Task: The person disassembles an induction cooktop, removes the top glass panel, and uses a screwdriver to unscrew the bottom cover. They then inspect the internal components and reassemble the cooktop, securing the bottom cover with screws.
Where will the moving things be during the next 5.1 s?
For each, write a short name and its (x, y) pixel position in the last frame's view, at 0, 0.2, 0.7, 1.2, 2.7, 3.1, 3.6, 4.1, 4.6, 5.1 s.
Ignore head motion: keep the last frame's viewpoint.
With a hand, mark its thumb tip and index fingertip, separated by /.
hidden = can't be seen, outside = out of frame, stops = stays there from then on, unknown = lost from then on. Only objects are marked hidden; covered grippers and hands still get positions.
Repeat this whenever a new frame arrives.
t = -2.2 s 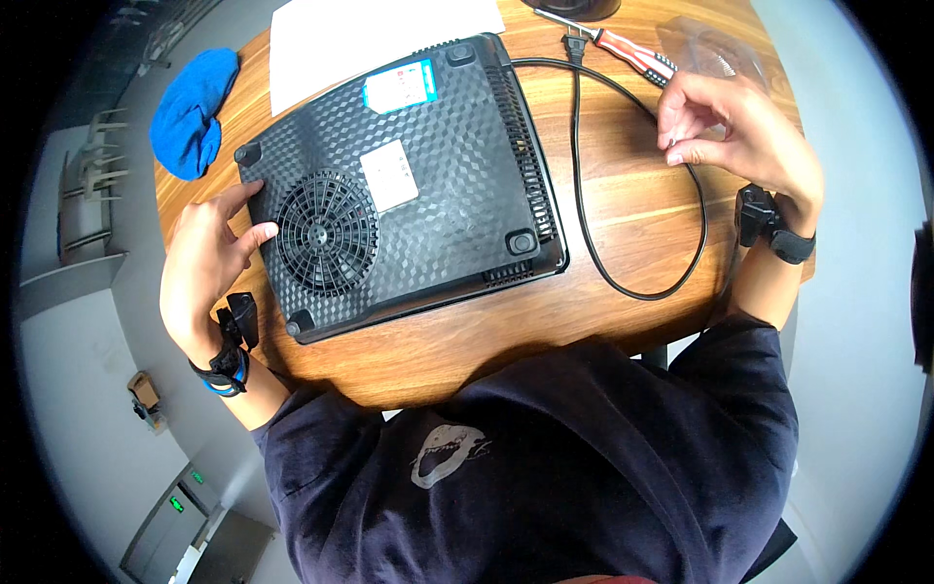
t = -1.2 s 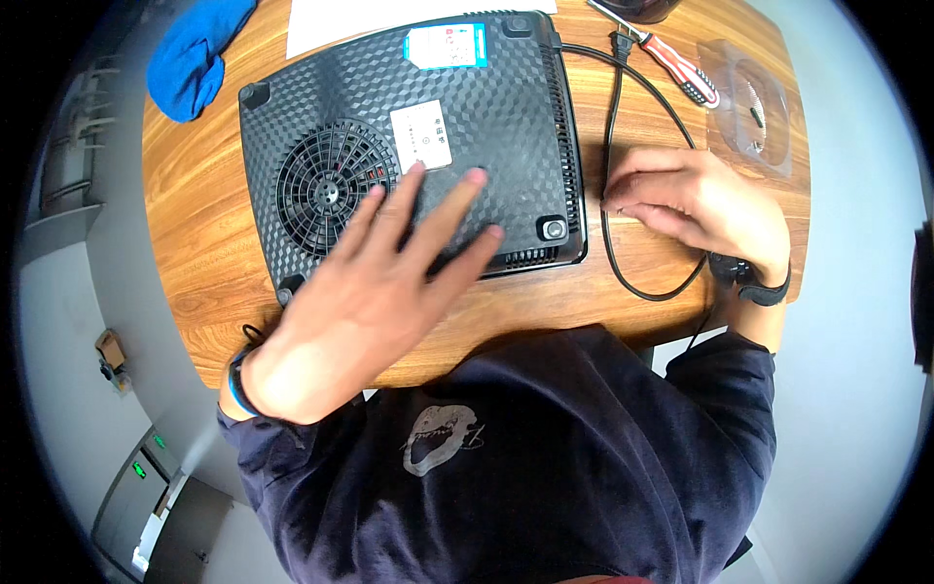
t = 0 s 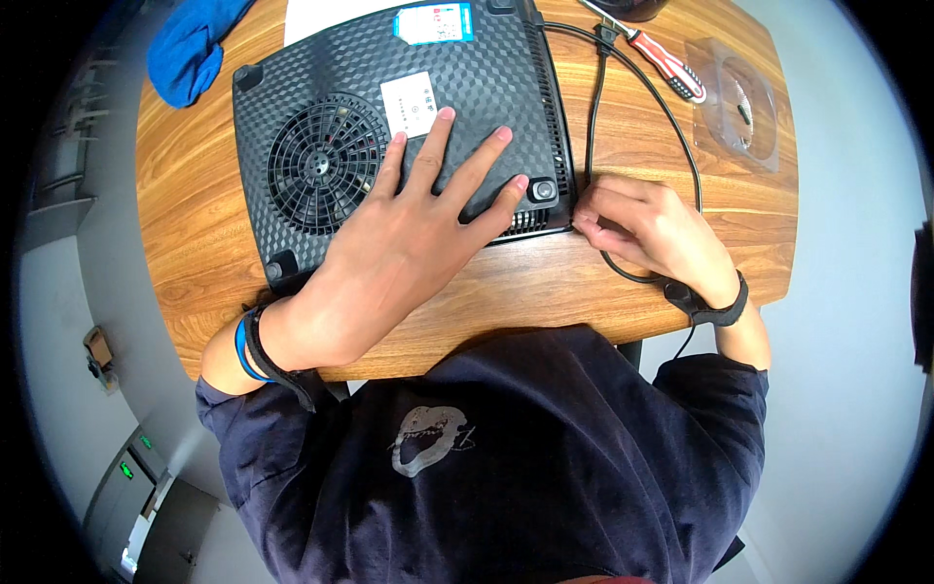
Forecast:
black induction cooktop: (404, 134) (403, 134) (403, 135) (402, 134) (397, 119) (397, 120) (398, 119) (393, 121) (384, 123) (385, 122)
flag-patterned screwdriver: (654, 53) (654, 53) (654, 53) (654, 53) (661, 235) (663, 236) (660, 237) (640, 228) (611, 223) (612, 217)
left hand: (440, 219)/(514, 177) (441, 219)/(515, 177) (440, 221)/(515, 179) (440, 230)/(513, 183) (494, 247)/(539, 221) (509, 238)/(552, 216) (508, 238)/(554, 214) (450, 227)/(519, 202) (395, 218)/(464, 187) (381, 215)/(469, 187)
right hand: (584, 231)/(590, 222) (585, 231)/(591, 223) (588, 234)/(585, 222) (646, 111)/(657, 78) (672, 251)/(679, 229) (674, 255)/(681, 234) (668, 256)/(681, 235) (671, 252)/(673, 233) (649, 257)/(648, 240) (629, 267)/(648, 192)

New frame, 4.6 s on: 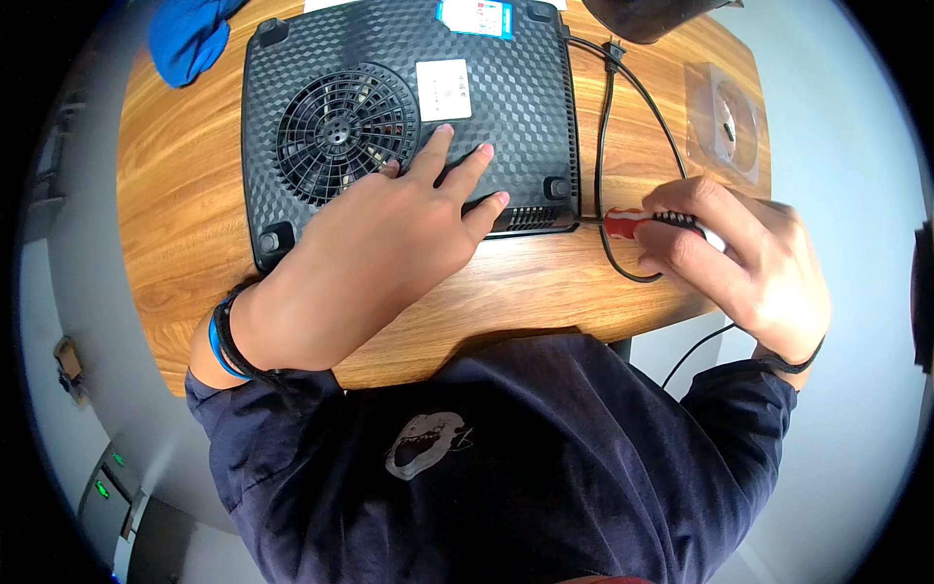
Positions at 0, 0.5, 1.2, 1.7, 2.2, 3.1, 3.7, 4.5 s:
flag-patterned screwdriver: (642, 223) (644, 223) (638, 225) (655, 223) (644, 241) (639, 228) (636, 231) (639, 249)
left hand: (418, 215)/(489, 188) (400, 213)/(494, 188) (407, 207)/(494, 186) (403, 214)/(483, 185) (406, 211)/(490, 186) (398, 203)/(494, 187) (400, 206)/(494, 183) (410, 205)/(498, 189)
right hand: (669, 255)/(672, 239) (653, 264)/(673, 198) (656, 238)/(677, 193) (652, 240)/(679, 188) (647, 276)/(672, 206) (660, 276)/(671, 200) (659, 256)/(671, 216) (656, 268)/(675, 215)

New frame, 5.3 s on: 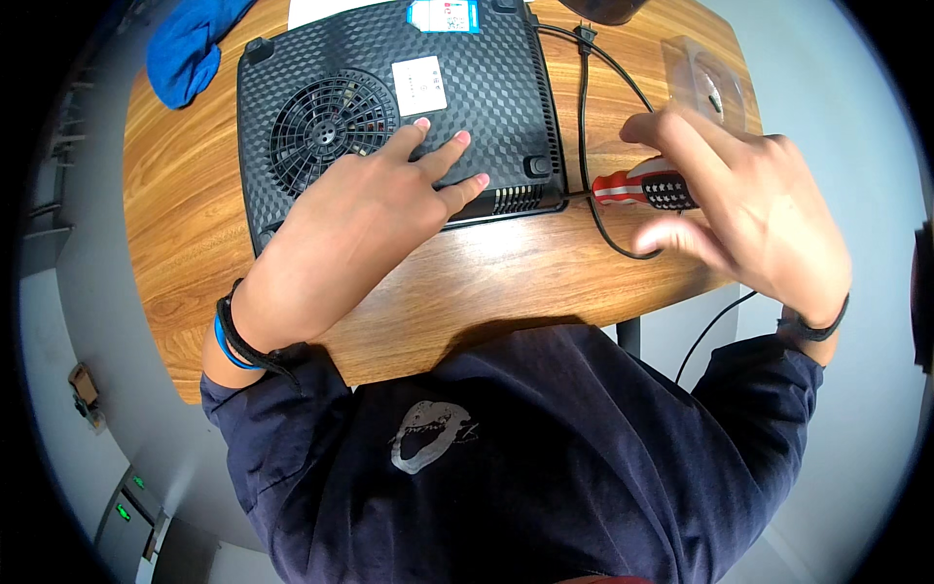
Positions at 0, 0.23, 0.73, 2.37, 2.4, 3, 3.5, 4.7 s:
black induction cooktop: (400, 112) (399, 112) (399, 113) (400, 113) (400, 112) (406, 111) (425, 112) (418, 108)
flag-patterned screwdriver: (628, 188) (624, 189) (627, 192) (641, 186) (642, 185) (668, 162) (655, 137) (619, 152)
left hand: (388, 198)/(480, 171) (386, 197)/(479, 170) (389, 195)/(481, 171) (382, 196)/(480, 170) (382, 196)/(480, 170) (399, 211)/(477, 172) (461, 207)/(540, 162) (366, 215)/(413, 124)
right hand: (651, 233)/(657, 156) (658, 214)/(658, 171) (654, 210)/(656, 172) (673, 220)/(681, 168) (675, 220)/(684, 169) (723, 178)/(723, 154) (713, 156)/(703, 129) (720, 112)/(725, 111)

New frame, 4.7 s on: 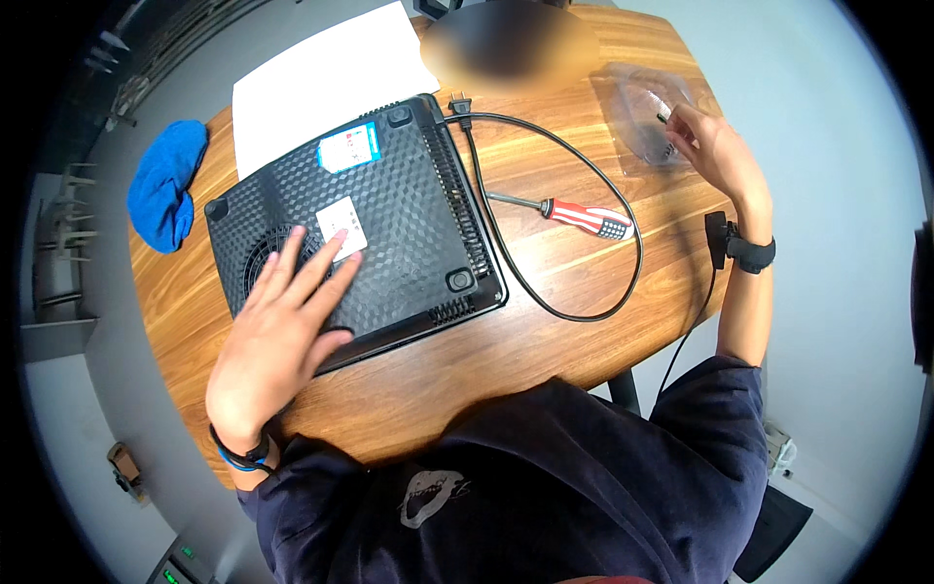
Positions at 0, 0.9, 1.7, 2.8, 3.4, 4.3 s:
black induction cooktop: (356, 238) (358, 242) (357, 245) (353, 244) (347, 253) (362, 269)
small screw: hidden hidden hidden (460, 114) (465, 121) (432, 105)
left hand: (336, 339)/(353, 256) (268, 328)/(247, 230) (271, 329)/(249, 226) (256, 276)/(214, 180) (242, 302)/(227, 218) (241, 298)/(227, 220)
right hand: (672, 131)/(678, 127) (686, 150)/(681, 138) (681, 130)/(684, 121) (470, 115)/(431, 87) (483, 129)/(441, 113) (452, 107)/(445, 99)

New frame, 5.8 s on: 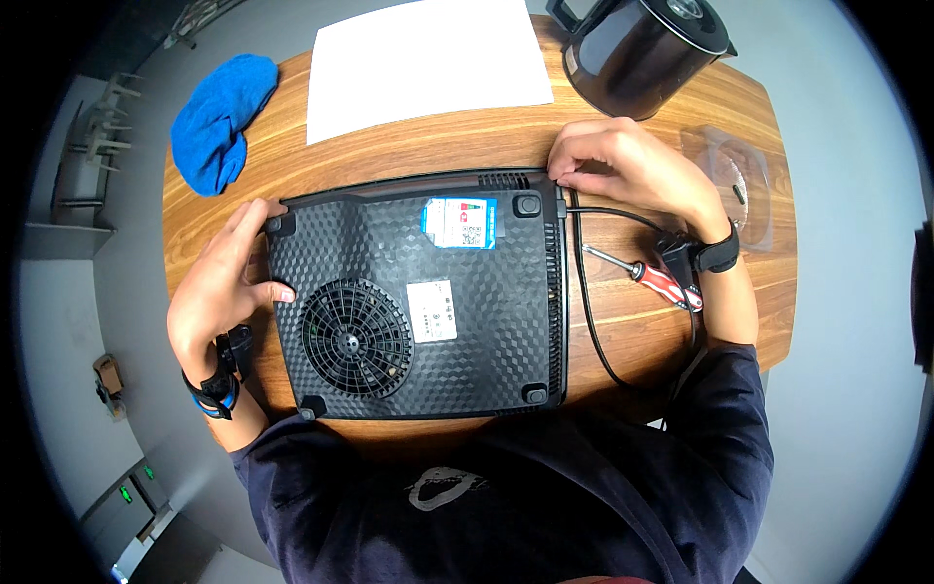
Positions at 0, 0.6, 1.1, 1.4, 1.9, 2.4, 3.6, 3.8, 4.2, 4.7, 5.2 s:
flag-patterned screwdriver: (652, 277) (652, 277) (663, 217) (679, 184) (642, 173) (604, 157) (600, 151) (604, 133) (614, 134) (597, 161) (605, 155)
left hand: (282, 302)/(278, 210) (282, 302)/(275, 212) (285, 301)/(276, 207) (285, 301)/(274, 208) (287, 305)/(272, 217) (285, 301)/(277, 213) (487, 306)/(537, 233) (490, 306)/(538, 231) (491, 306)/(537, 231) (475, 301)/(535, 232) (381, 343)/(418, 259)
right hand: (568, 181)/(562, 172) (644, 230)/(653, 200) (683, 243)/(679, 214) (700, 201)/(711, 169) (669, 184)/(680, 153) (636, 180)/(629, 149) (614, 173)/(592, 125) (615, 146)/(610, 93) (620, 147)/(637, 104) (614, 185)/(605, 142) (622, 180)/(603, 136)

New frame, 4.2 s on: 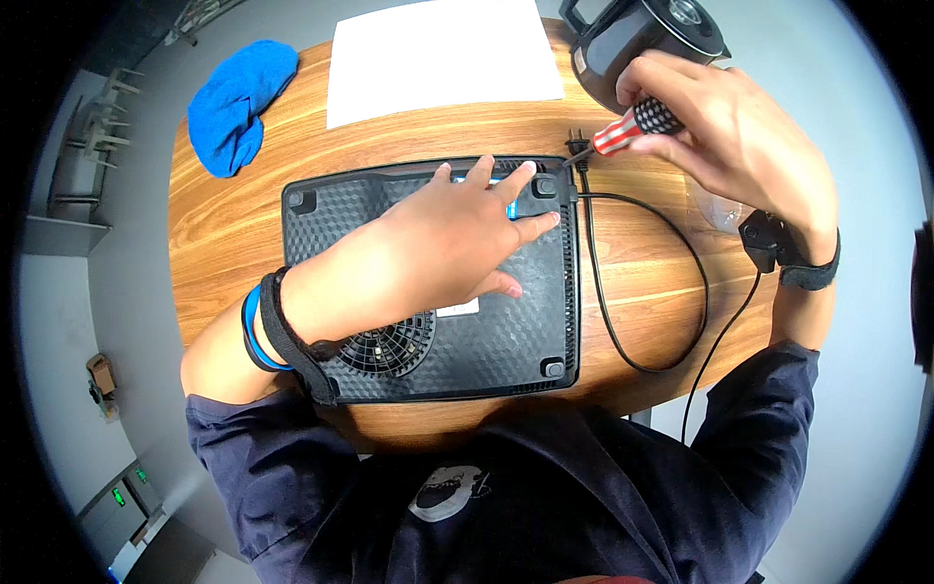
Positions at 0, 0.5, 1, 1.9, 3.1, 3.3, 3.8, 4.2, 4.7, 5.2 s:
flag-patterned screwdriver: (620, 133) (615, 163) (620, 159) (602, 142) (608, 133) (614, 134) (613, 139) (618, 125) (619, 132) (622, 147)
left hand: (506, 287)/(551, 217) (490, 283)/(550, 218) (399, 321)/(440, 237) (347, 331)/(363, 246) (354, 363)/(404, 286) (353, 373)/(406, 286) stops
right hand: (632, 136)/(647, 100) (627, 170)/(620, 131) (633, 166)/(619, 125) (607, 135)/(619, 97) (641, 143)/(638, 105) (646, 139)/(633, 101) (642, 149)/(634, 106) (641, 133)/(641, 91) (612, 120)/(633, 91) (626, 146)/(650, 108)

